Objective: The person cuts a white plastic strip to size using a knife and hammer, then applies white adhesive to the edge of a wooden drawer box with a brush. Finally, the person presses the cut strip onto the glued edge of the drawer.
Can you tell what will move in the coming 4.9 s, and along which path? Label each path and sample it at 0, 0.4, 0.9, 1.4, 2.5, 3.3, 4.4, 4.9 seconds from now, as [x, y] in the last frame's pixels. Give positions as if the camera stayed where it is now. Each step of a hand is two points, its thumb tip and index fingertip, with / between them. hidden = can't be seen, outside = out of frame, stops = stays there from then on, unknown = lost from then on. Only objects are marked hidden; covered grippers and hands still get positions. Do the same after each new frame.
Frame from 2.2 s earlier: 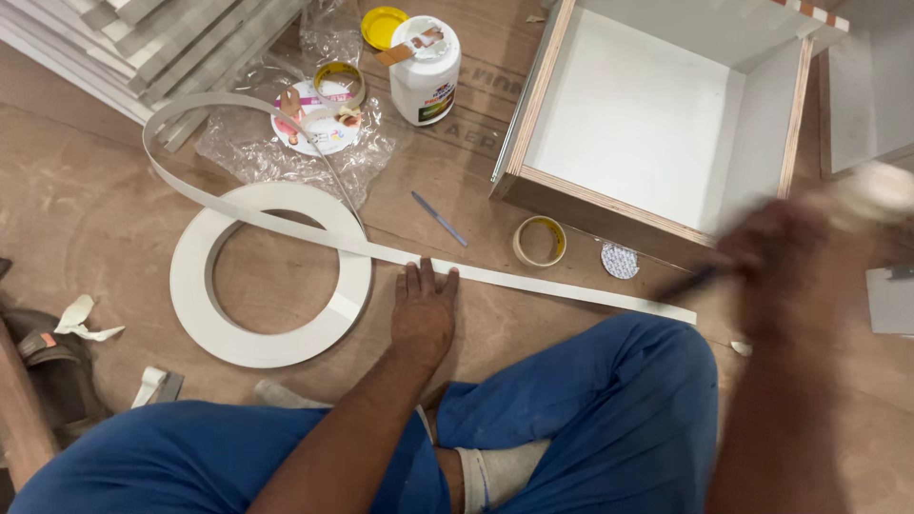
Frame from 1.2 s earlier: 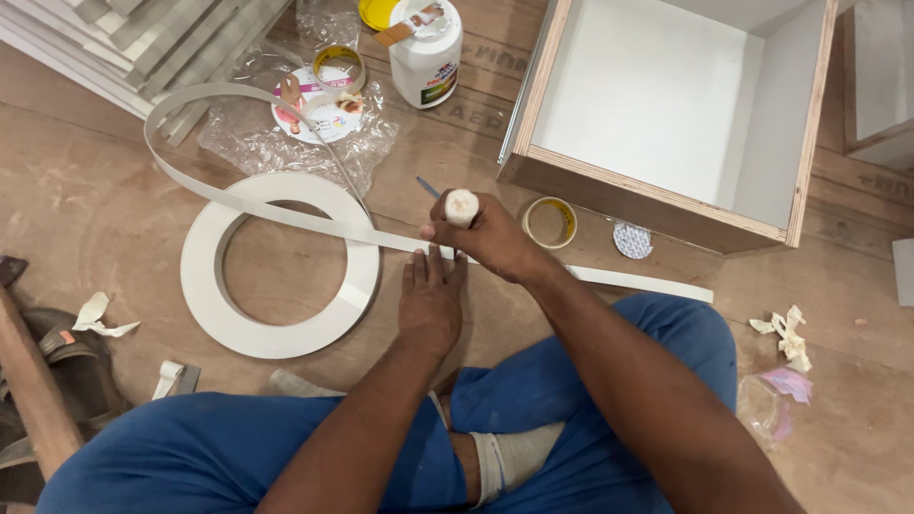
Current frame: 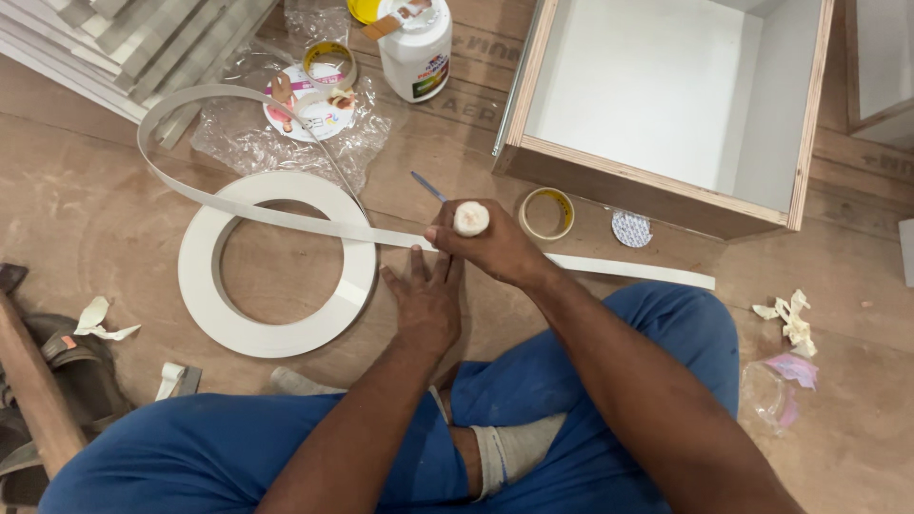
chisel with white handle: [468, 224] [476, 231] [475, 228] [468, 234] [486, 247] [487, 223] [755, 432] [790, 509]
hammer with wooden handle: [31, 385] [31, 385] [31, 385] [21, 377] [406, 340] [399, 335] [465, 409] [465, 409]
white edge banding roll with long loose end: [354, 231] [360, 234] [361, 254] [361, 254] [361, 254] [361, 254] [288, 361] [294, 351]
short white plastic strip: hidden hidden hidden hidden hidden [665, 266] [665, 266] [643, 257]
left hand: [448, 303]/[456, 252] [449, 300]/[456, 249] [294, 317]/[295, 307] [107, 421]/[9, 428] [366, 484]/[333, 439] [362, 479]/[331, 439] [282, 324]/[273, 287] [277, 329]/[280, 319]
right hand: [430, 232]/[442, 245] [432, 232]/[453, 248] [432, 229]/[460, 245] [431, 230]/[454, 245] [431, 227]/[457, 240] [441, 215]/[443, 207] [741, 376]/[767, 391] [606, 269]/[603, 250]

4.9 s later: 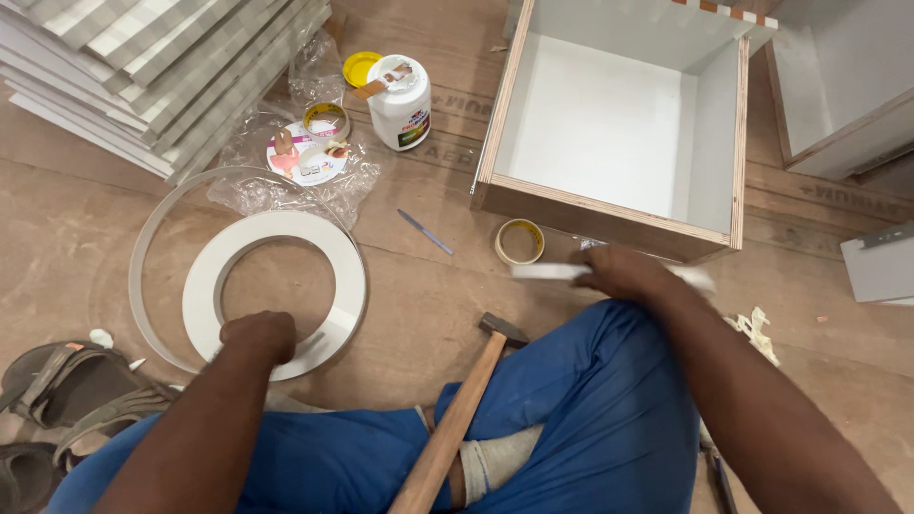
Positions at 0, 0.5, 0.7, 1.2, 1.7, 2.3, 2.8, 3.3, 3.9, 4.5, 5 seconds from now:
white edge banding roll with long loose end: [293, 357] [341, 265] [291, 297] [290, 363] [286, 395] [343, 349] [350, 332] [408, 323] [386, 292] [382, 277] [375, 276]
short white plastic strip: [607, 271] [482, 188] [432, 234] [461, 198] [470, 215] [538, 249] [557, 265] [559, 272] [572, 274] [577, 293] [569, 295]
left hand: [277, 352]/[280, 345] [330, 239]/[323, 243] [419, 148]/[431, 153] [465, 205]/[472, 218] [468, 220]/[477, 237] [478, 294]/[462, 295] [494, 295]/[479, 302] [481, 292]/[469, 299] [477, 285]/[466, 289] [473, 281]/[465, 276] [450, 279]/[450, 278]
right hand: [575, 284]/[572, 268] [487, 198]/[480, 188] [431, 244]/[430, 232] [453, 254]/[456, 248] [493, 195]/[461, 171] [648, 173]/[638, 153] [658, 222]/[677, 214] [641, 243]/[656, 234] [664, 265]/[681, 254] [674, 297]/[692, 290] [675, 303]/[695, 301]

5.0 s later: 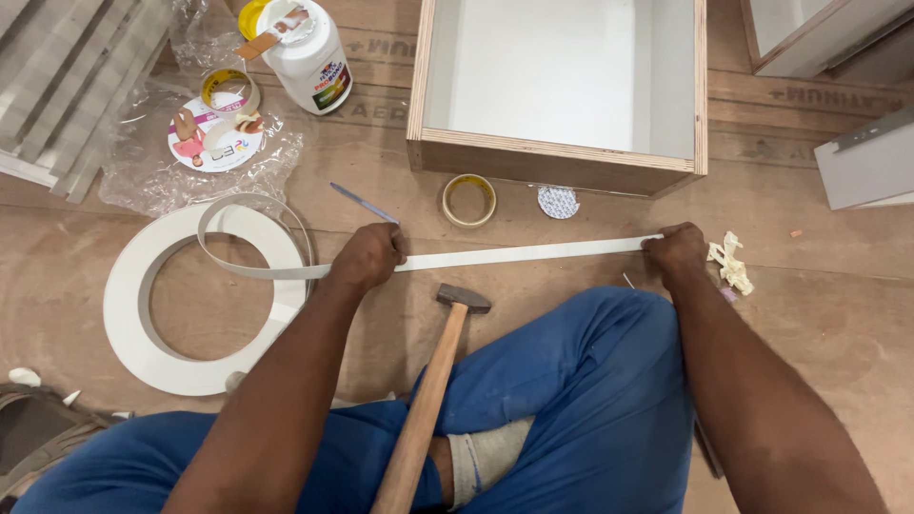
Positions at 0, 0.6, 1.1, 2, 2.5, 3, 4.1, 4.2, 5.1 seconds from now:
chisel with white handle: [706, 445] [706, 445] [706, 445] [706, 445] [690, 441] [294, 215] [318, 227] [320, 228] [335, 231]
white edge banding roll with long loose end: [297, 273] [295, 269] [290, 272] [285, 270] [269, 272] stops
left hand: [400, 255]/[401, 255] [419, 280]/[417, 260] [435, 295]/[437, 260] [435, 299]/[434, 258] [437, 296]/[431, 257] [442, 301]/[436, 260] [447, 304]/[432, 262] stops
right hand: [643, 244]/[664, 238] [643, 244]/[658, 249] [642, 244]/[657, 248] [672, 248]/[688, 237] [696, 319]/[713, 316] [499, 139]/[493, 156] [287, 237]/[322, 230] [286, 238]/[321, 233] [305, 240]/[339, 243]

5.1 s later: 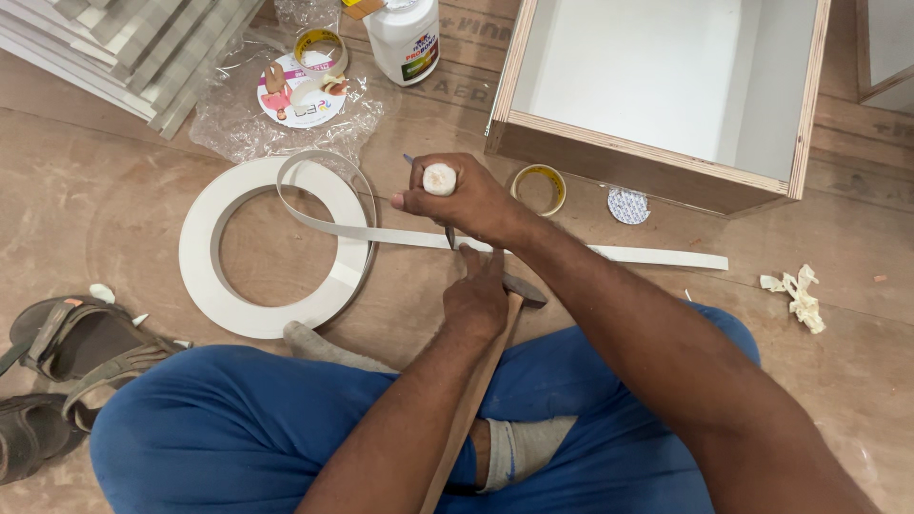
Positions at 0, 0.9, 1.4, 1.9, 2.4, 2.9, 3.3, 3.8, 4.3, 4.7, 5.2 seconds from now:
chisel with white handle: [443, 194] [449, 204] [456, 202] [455, 207] [454, 225] [453, 210] [452, 209] [467, 200] [873, 198] [722, 309] [750, 298]
hammer with wooden handle: [473, 395] [473, 395] [473, 395] [477, 380] [383, 334] [374, 277] [385, 265] [422, 394] [422, 380] stops
white edge banding roll with long loose end: [354, 233] [356, 231] [351, 241] [351, 241] [351, 241] [351, 241] [351, 241] [351, 241] [351, 241] [326, 164] [361, 171]
short white plastic strip: [603, 253] [596, 252] [578, 196] stops
short white plastic strip: hidden hidden hidden hidden hidden hidden [697, 247] [697, 247] [697, 247] [697, 247] [712, 195]
left hand: [505, 293]/[494, 243] [506, 290]/[497, 252] [503, 305]/[487, 268] [479, 426]/[456, 362] [380, 418]/[345, 325] [358, 376]/[352, 269] [374, 360]/[367, 259] [401, 454]/[410, 396] [331, 266]/[319, 257] [307, 138]/[262, 147] [402, 128]/[412, 116]
right hand: [396, 201]/[428, 209] [408, 213]/[435, 221] [413, 209]/[441, 219] [413, 211]/[440, 221] [417, 217]/[423, 212] [418, 210]/[425, 210] [420, 213]/[427, 208] [429, 186]/[452, 198] [826, 169]/[794, 209] [701, 317]/[706, 311] [656, 209]/[649, 231]

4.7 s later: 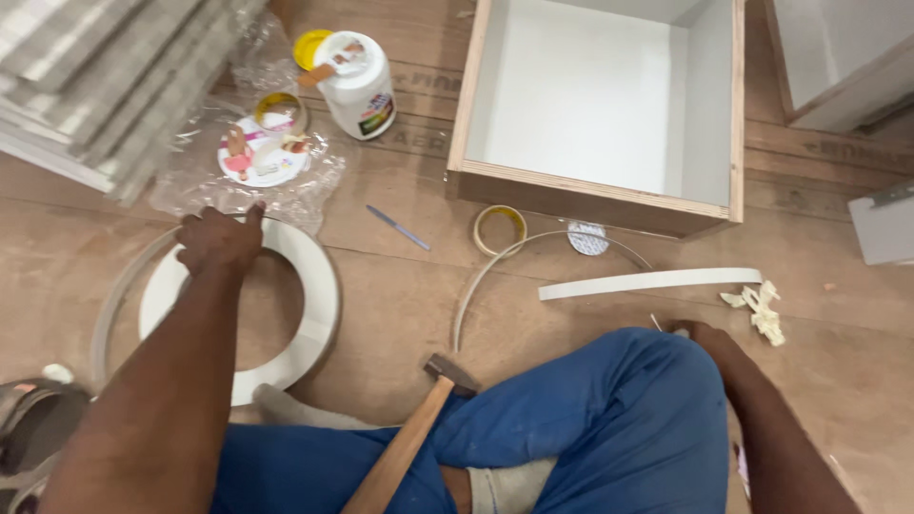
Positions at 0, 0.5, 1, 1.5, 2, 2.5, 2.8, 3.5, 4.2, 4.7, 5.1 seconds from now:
chisel with white handle: [683, 336] [703, 331] [753, 319] stops
white edge banding roll with long loose end: [278, 238] [307, 252] [344, 301] [325, 222] [332, 195] [333, 174] [317, 159] [316, 135] [338, 121] stops
short white plastic strip: [651, 280] [654, 232] [647, 238] stops
left hand: [263, 207]/[218, 218] [355, 191]/[365, 178] [465, 253]/[476, 254] [462, 183]/[457, 189] [457, 187]/[447, 191] [426, 180]/[421, 179] [419, 174]/[413, 176] [429, 155]/[423, 158] [431, 159]/[428, 162] [436, 159]/[433, 152] [435, 159]/[431, 160]
right hand: [668, 340]/[672, 333] [605, 250]/[603, 268] [670, 184]/[657, 178] [661, 200]/[616, 219] [727, 185]/[728, 183] [720, 209]/[756, 213] [734, 214]/[739, 217] stops

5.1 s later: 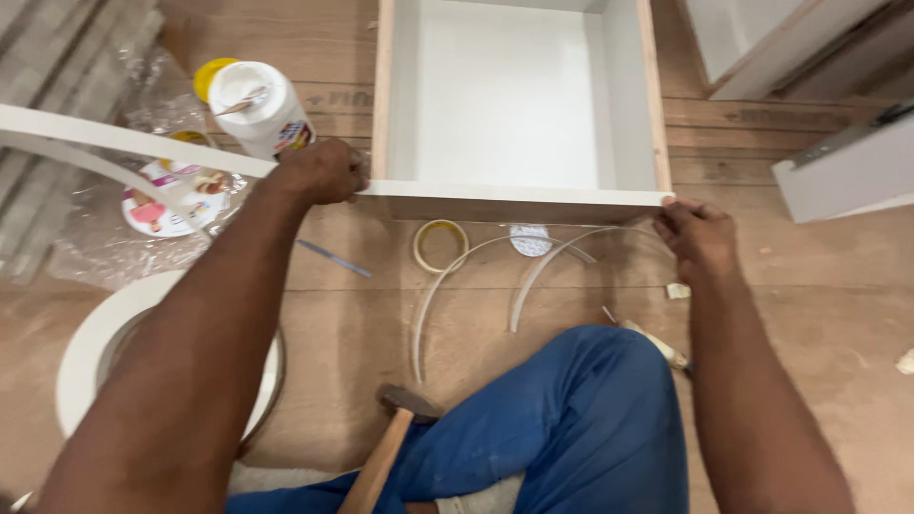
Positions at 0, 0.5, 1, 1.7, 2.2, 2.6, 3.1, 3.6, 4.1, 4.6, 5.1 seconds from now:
chisel with white handle: [674, 357] [674, 357] [674, 357] [674, 357] [674, 357] [674, 357] [650, 451] [612, 401] [236, 402] [234, 386] [228, 389]
white edge banding roll with long loose end: [236, 164] [245, 161] [240, 165] [237, 168] [235, 169] [241, 318] [247, 336] [253, 360] [247, 370] [242, 373] [239, 368]
left hand: [364, 183]/[361, 183] [366, 181]/[361, 187] [363, 184]/[357, 185] [371, 183]/[359, 190] [364, 187]/[350, 192] [347, 309]/[350, 312] [349, 320]/[340, 314] [359, 328]/[333, 312] [355, 338]/[324, 323] [349, 337]/[320, 334] [344, 336]/[321, 338]
right hand: [669, 202]/[672, 202] [672, 200]/[674, 202] [672, 200]/[670, 205] [675, 198]/[666, 207] [674, 198]/[667, 207] [655, 307]/[652, 314] [641, 360]/[645, 332] [722, 257]/[707, 275] [370, 316]/[380, 321] [383, 322]/[370, 311] [361, 332]/[350, 332]

